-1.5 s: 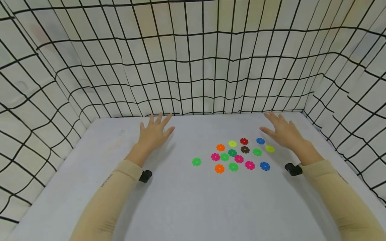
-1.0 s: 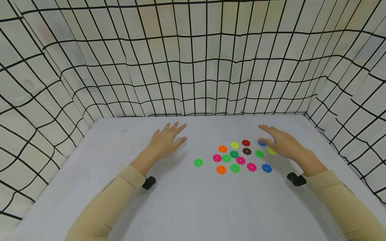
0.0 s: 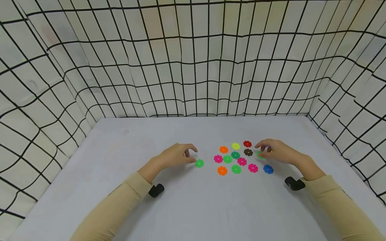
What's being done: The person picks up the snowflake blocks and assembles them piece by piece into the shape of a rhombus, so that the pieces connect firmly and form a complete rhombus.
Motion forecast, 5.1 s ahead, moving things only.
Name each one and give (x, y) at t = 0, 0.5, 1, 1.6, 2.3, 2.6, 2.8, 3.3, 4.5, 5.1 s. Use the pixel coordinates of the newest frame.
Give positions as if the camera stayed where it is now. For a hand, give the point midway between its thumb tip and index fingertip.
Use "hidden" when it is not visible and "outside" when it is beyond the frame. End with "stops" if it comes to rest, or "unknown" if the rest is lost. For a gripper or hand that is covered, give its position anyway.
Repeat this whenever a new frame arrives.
light green snowflake block: (200, 163) (199, 163) (200, 163) (201, 162) (200, 157) (201, 149) (200, 147) (203, 147) (208, 146) (209, 146)
light green snowflake block: (260, 155) (260, 154) (260, 154) (260, 154) (258, 151) (255, 144) (252, 143) (244, 140) (221, 144) (218, 145)
left hand: (189, 156) (190, 163) (191, 164) (191, 163) (192, 154) (194, 148) (193, 146) (196, 145) (200, 145) (200, 145)
right hand: (248, 152) (249, 155) (251, 156) (250, 155) (249, 149) (246, 145) (244, 143) (235, 139) (214, 142) (211, 145)

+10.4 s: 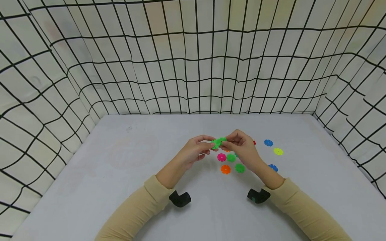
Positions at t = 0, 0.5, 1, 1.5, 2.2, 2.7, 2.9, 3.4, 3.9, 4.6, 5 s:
light green snowflake block: (231, 157) (231, 157) (231, 157) (231, 157) (231, 157) (231, 157) (231, 157) (231, 157) (230, 157) (231, 152) (228, 141)
right hand: (218, 142) (218, 141) (216, 142) (220, 138) (214, 142) (215, 144) (215, 144) (221, 155) (222, 157) (222, 151) (220, 139)

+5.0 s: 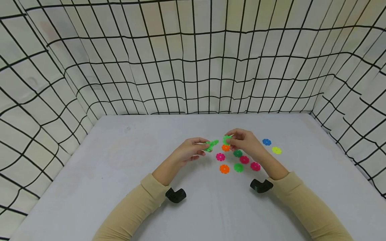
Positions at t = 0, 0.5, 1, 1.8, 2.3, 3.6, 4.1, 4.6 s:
light green snowflake block: (209, 147) (209, 148) (211, 149) (212, 145) (212, 145) (204, 149) (196, 146) (194, 145)
light green snowflake block: (214, 143) (214, 144) (216, 145) (217, 142) (217, 142) (210, 146) (202, 143) (200, 142)
light green snowflake block: (227, 141) (224, 142) (223, 141) (222, 140) (222, 140) (216, 144) (208, 142) (206, 141)
left hand: (203, 145) (203, 146) (205, 147) (206, 143) (207, 143) (205, 139) (198, 135) (197, 135)
right hand: (219, 139) (216, 137) (216, 137) (216, 136) (216, 136) (209, 138) (210, 154) (212, 157)

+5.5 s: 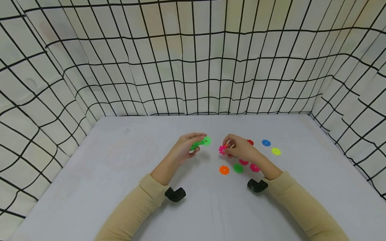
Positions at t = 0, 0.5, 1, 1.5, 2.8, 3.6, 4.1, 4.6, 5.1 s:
pink snowflake block: (223, 150) (222, 141) (220, 143) (221, 143) (218, 144) (218, 144) (215, 142) stops
left hand: (198, 136) (200, 139) (204, 144) (205, 145) (206, 146) (206, 146) (203, 144) stops
right hand: (216, 148) (217, 140) (214, 141) (215, 142) (213, 144) (212, 144) (216, 147) (217, 163) (215, 171)

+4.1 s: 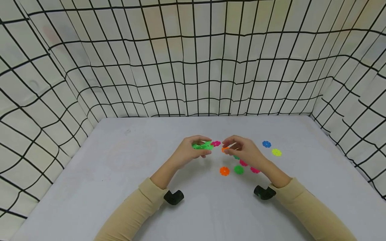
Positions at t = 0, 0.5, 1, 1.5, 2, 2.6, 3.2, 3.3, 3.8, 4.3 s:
orange snowflake block: (224, 171) (224, 171) (224, 171) (224, 171) (225, 167) (227, 145) (226, 142) stops
right hand: (216, 148) (217, 164) (215, 172) (216, 171) (217, 162) (221, 142) (220, 138) stops

